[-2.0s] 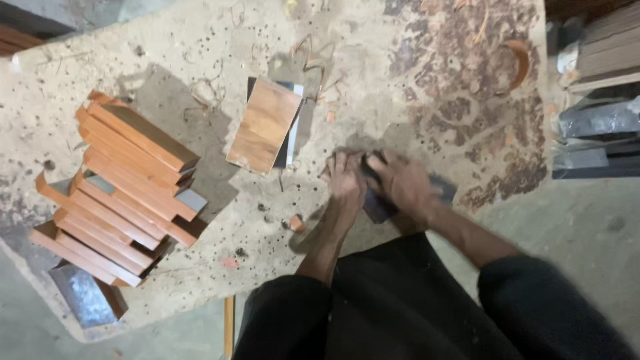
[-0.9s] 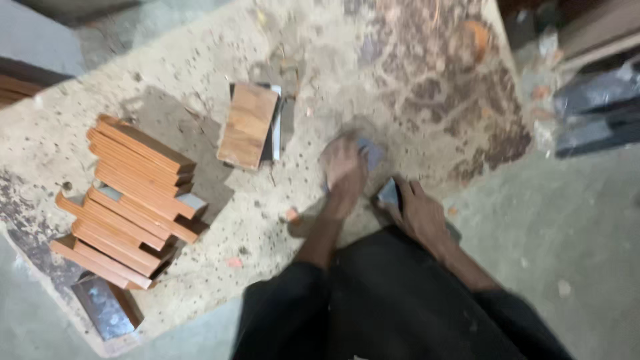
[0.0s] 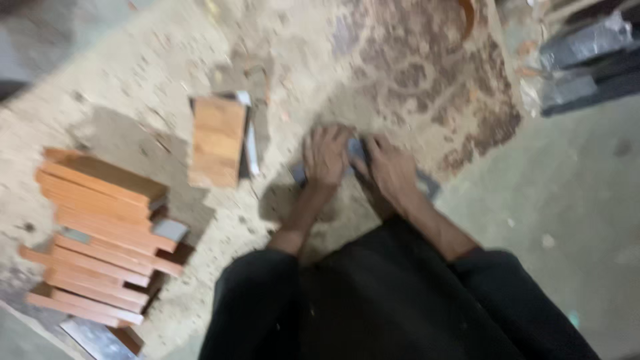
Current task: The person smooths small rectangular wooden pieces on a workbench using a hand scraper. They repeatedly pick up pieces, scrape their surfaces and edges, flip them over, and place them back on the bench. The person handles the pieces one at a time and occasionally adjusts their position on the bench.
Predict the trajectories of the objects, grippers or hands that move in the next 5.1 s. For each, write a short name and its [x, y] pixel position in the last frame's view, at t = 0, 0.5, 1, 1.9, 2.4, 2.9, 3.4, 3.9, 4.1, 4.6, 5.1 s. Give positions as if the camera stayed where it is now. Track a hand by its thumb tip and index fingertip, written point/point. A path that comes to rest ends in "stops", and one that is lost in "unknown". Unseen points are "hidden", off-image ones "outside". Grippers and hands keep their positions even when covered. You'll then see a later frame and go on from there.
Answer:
flat metal scraper blade: [400, 170] [405, 119] [407, 186] [428, 183] [405, 197] [381, 206] [336, 229] [346, 190] [303, 156] [386, 216] [374, 223]
dark glossy wooden piece: [332, 162] [321, 164] [334, 150] [305, 152] [343, 183] [332, 213] [202, 158] [211, 174] stops
light brown wooden piece: [217, 141] [217, 141] [217, 141] [217, 141] [217, 141] [217, 141] [181, 140] [149, 139] [137, 139] [175, 125] [175, 125]
dark glossy wooden piece: [245, 155] [245, 155] [245, 155] [245, 155] [245, 155] [245, 155] [194, 141] [147, 129] [175, 127] [215, 118] [215, 118]
dark glossy wooden piece: [102, 341] [102, 341] [102, 341] [102, 341] [102, 341] [102, 341] [102, 341] [102, 341] [102, 341] [110, 316] [316, 198]
left hand: [341, 142]/[351, 127] [354, 155]/[350, 148] [319, 122]/[317, 109] [420, 144]/[421, 135] [342, 201]/[336, 167] [308, 195]/[293, 170] [242, 153]/[169, 133] [191, 148]/[110, 141] [209, 124]/[160, 115] [123, 319]/[61, 344] [326, 221]/[298, 191]
right hand: [351, 158]/[362, 134] [361, 158]/[349, 125] [354, 183]/[366, 155] [417, 150]/[432, 128] [389, 192]/[388, 175] [359, 206]/[356, 191] [321, 241]/[307, 220] [335, 196]/[328, 180] [278, 144]/[282, 118] [360, 193]/[362, 181] [381, 238]/[368, 216]

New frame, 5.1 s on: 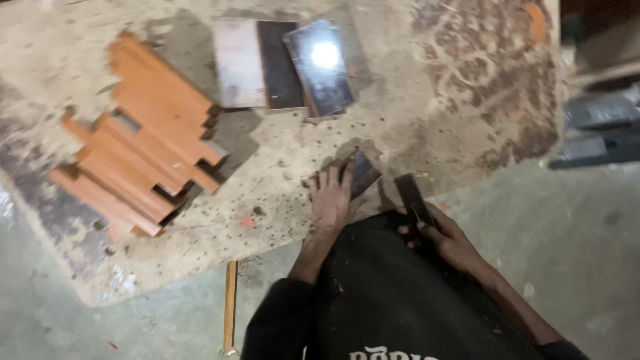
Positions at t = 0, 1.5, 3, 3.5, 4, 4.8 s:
flat metal scraper blade: [415, 208] [393, 170] [413, 178] [393, 156] [464, 204] [426, 193]
dark glossy wooden piece: [358, 176] [356, 179] [367, 176] [361, 178] [383, 172] [382, 130]
left hand: [366, 196]/[349, 159] [362, 168]/[356, 165] [372, 168]/[368, 163] [361, 175]/[363, 168] [402, 185]/[381, 148] [368, 190]/[373, 148]
right hand: [419, 222]/[410, 201] [413, 182]/[404, 174] [424, 184]/[425, 182] [404, 172]/[401, 169] [476, 193]/[452, 204] [413, 195]/[418, 187]

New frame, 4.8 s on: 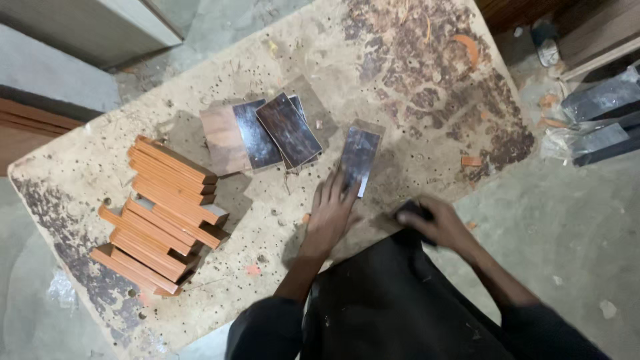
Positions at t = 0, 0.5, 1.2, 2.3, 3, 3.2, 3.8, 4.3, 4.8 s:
flat metal scraper blade: [415, 213] [423, 87] [396, 136] [482, 222] [433, 164] [431, 130] [444, 173] [421, 170] [413, 112]
dark glossy wooden piece: [358, 162] [356, 135] [359, 137] [386, 177] [389, 176] [392, 174] [379, 170] [356, 173] [359, 168]
left hand: [359, 220]/[354, 179] [375, 173]/[356, 143] [374, 179]/[359, 149] [375, 145]/[370, 136] [372, 153]/[377, 138] [376, 159]/[374, 148] [372, 154]/[369, 149] [369, 157]/[376, 141] [380, 163]/[375, 157]
right hand: [401, 218]/[407, 209] [402, 120]/[406, 113] [384, 165]/[388, 161] [504, 171]/[490, 174] [381, 154]/[392, 137] [387, 157]/[379, 135] [392, 177]/[401, 155] [376, 161]/[387, 145] [390, 149]/[373, 143]

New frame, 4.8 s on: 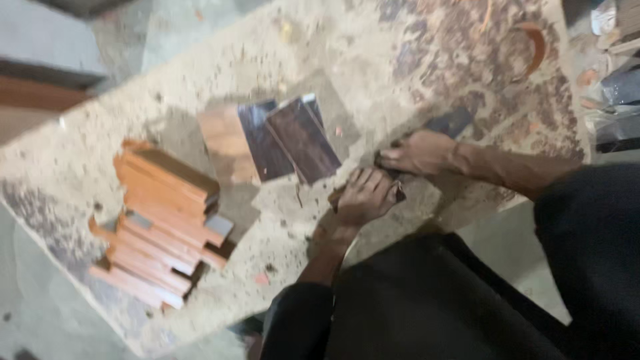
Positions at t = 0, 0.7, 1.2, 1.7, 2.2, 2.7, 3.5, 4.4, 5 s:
flat metal scraper blade: [435, 133] [443, 216] [434, 152] [430, 182] [427, 208] [423, 233] [404, 115] [539, 245] [454, 219]
dark glossy wooden piece: [367, 194] [383, 196] [384, 201] [425, 237] [403, 222] [389, 212] [370, 192] [371, 196] [388, 194]
left hand: [391, 191]/[386, 184] [371, 172]/[377, 158] [370, 172]/[372, 155] [308, 253]/[296, 234] [281, 245]/[254, 223] [388, 200]/[365, 180] [395, 227]/[368, 195] [389, 211]/[372, 192] [377, 179]/[377, 165]
right hand: [405, 173]/[386, 164] [391, 204]/[406, 186] [378, 172]/[379, 154] [397, 205]/[401, 188] [328, 217]/[331, 209] [403, 239]/[420, 217] [385, 159]/[392, 151] [549, 216]/[549, 203] [398, 207]/[418, 190]

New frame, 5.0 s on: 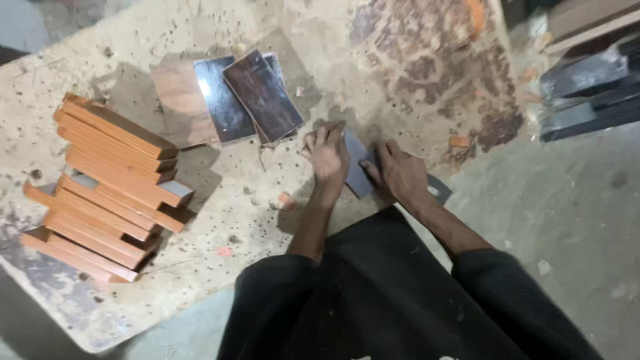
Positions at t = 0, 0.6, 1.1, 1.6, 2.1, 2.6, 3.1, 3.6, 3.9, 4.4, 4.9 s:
flat metal scraper blade: [415, 178] [411, 119] [408, 177] [398, 142] [413, 224] [401, 199] [434, 138] [363, 175] [314, 133] [315, 139] [317, 144]
light brown wooden piece: [183, 105] [183, 105] [183, 105] [183, 105] [183, 105] [183, 105] [183, 105] [183, 105] [183, 105] [163, 101] [205, 131]
dark glossy wooden piece: [355, 163] [368, 169] [338, 182] [334, 194] [352, 171] [348, 170] [351, 180] [323, 178] [274, 142] [281, 137] [283, 138]
left hand: [344, 149]/[344, 135] [356, 161]/[342, 153] [350, 160]/[353, 147] [365, 193]/[358, 178] [351, 142]/[350, 127] [348, 150]/[358, 139] [358, 185]/[376, 154] [292, 156]/[299, 141] [227, 117]/[226, 116] [165, 97]/[165, 100] [202, 132]/[192, 112]
right hand: [364, 171]/[382, 154] [379, 165]/[371, 144] [362, 170]/[368, 142] [386, 219]/[343, 169] [364, 202]/[377, 183] [358, 178]/[371, 161] [416, 118]/[424, 118] [346, 174]/[345, 159] [300, 137]/[307, 111] [295, 135]/[308, 114] [294, 131]/[306, 108]

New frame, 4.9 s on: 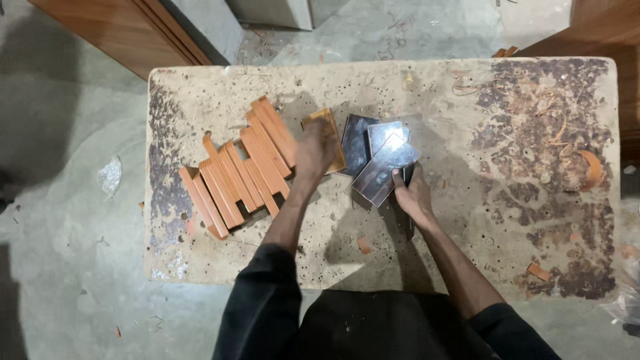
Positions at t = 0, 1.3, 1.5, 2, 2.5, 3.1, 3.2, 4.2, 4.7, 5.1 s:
flat metal scraper blade: [408, 190] hidden hidden hidden [416, 168] [436, 248] [418, 254] [499, 308] [497, 284] [463, 257]
light brown wooden piece: [326, 140] [384, 136] [372, 142] [360, 142] hidden hidden hidden hidden hidden hidden
dark glossy wooden piece: [355, 143] [355, 143] [355, 143] [393, 154] [349, 139] [368, 135] stops
dark glossy wooden piece: [385, 171] [419, 169] [408, 168] [400, 159] [391, 151] [405, 142] stops
orange-brown wooden piece: [199, 201] [199, 201] [199, 201] [199, 201] [199, 201] [199, 198] [199, 196] [414, 240] [413, 242] [418, 244]
left hand: [327, 139]/[328, 123] [396, 173]/[396, 169] [360, 164]/[367, 159] [415, 210]/[399, 163] [360, 150]/[337, 126] [191, 202]/[186, 205] [185, 202]/[191, 202] [413, 251]/[418, 227] [436, 237]/[445, 225] [420, 238]/[410, 234]
right hand: [395, 170]/[412, 158] [361, 160]/[369, 152] [344, 158]/[352, 152] [390, 171]/[400, 170] [402, 167]/[418, 154] [427, 209]/[421, 214] [403, 224]/[407, 219] [510, 276]/[517, 260] [501, 308]/[500, 284] [471, 277]/[468, 255]

